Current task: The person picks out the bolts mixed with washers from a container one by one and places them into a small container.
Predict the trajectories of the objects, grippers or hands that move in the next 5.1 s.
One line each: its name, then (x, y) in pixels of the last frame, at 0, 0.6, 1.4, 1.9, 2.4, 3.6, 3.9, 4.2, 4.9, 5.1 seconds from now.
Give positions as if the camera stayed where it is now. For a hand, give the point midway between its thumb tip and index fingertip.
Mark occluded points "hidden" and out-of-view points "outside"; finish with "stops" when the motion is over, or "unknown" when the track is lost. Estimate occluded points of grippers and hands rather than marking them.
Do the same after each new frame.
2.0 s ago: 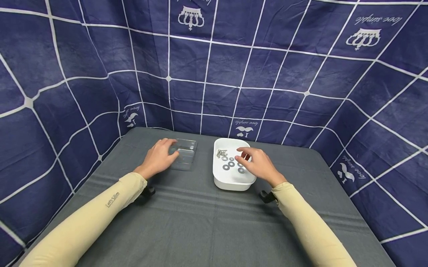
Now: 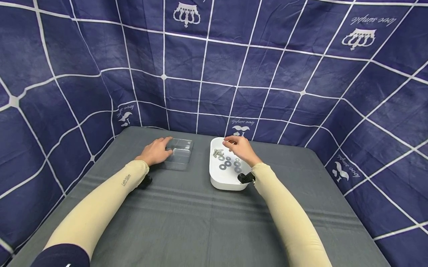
right hand: (221, 142) (221, 143) (220, 149) (221, 153) stops

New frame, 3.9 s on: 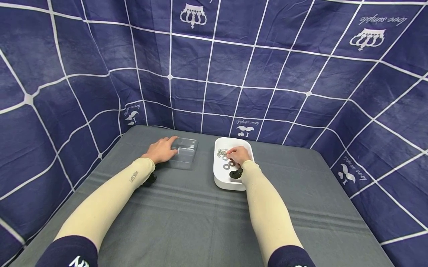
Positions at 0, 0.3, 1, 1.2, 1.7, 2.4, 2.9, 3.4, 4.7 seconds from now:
small silver bolt: hidden hidden hidden (225, 153) (225, 151) (220, 142) (212, 139) (203, 139) (188, 142)
right hand: (225, 156) (225, 157) (225, 156) (226, 154) (225, 152) (219, 143) (211, 139) (201, 139) (186, 143)

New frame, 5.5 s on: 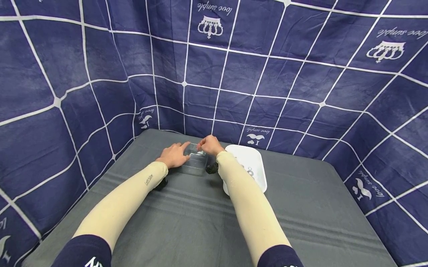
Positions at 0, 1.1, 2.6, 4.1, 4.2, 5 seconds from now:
right hand: (194, 150) (218, 151) (229, 157) (227, 164) stops

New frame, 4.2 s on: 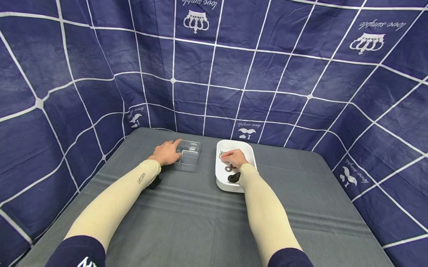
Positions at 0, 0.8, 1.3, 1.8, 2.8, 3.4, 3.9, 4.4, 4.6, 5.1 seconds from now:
small silver bolt: hidden hidden hidden hidden hidden hidden (223, 153) (222, 149) (221, 148) (216, 143)
right hand: (219, 160) (219, 160) (219, 161) (219, 161) (220, 161) (221, 160) (223, 155) (221, 150) (220, 149) (215, 145)

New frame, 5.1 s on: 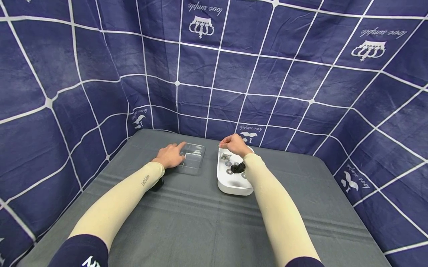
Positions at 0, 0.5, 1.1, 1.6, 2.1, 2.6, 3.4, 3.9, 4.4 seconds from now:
small silver bolt: (218, 145) (211, 144) (203, 145) (197, 147) (194, 150) (192, 152) (194, 162) stops
right hand: (217, 147) (211, 145) (201, 145) (195, 148) (192, 151) (191, 153) (196, 150) (207, 150) (217, 149)

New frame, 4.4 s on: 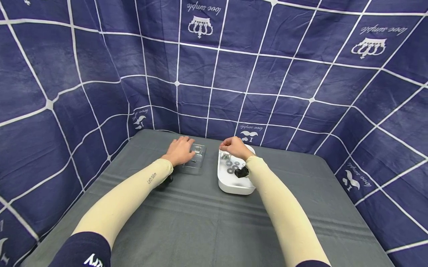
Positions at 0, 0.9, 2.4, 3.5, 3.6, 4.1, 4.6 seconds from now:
left hand: (191, 147) (206, 148) (222, 155) stops
right hand: (217, 149) (234, 152) (241, 155) (230, 155) (229, 156) (228, 158) (228, 159)

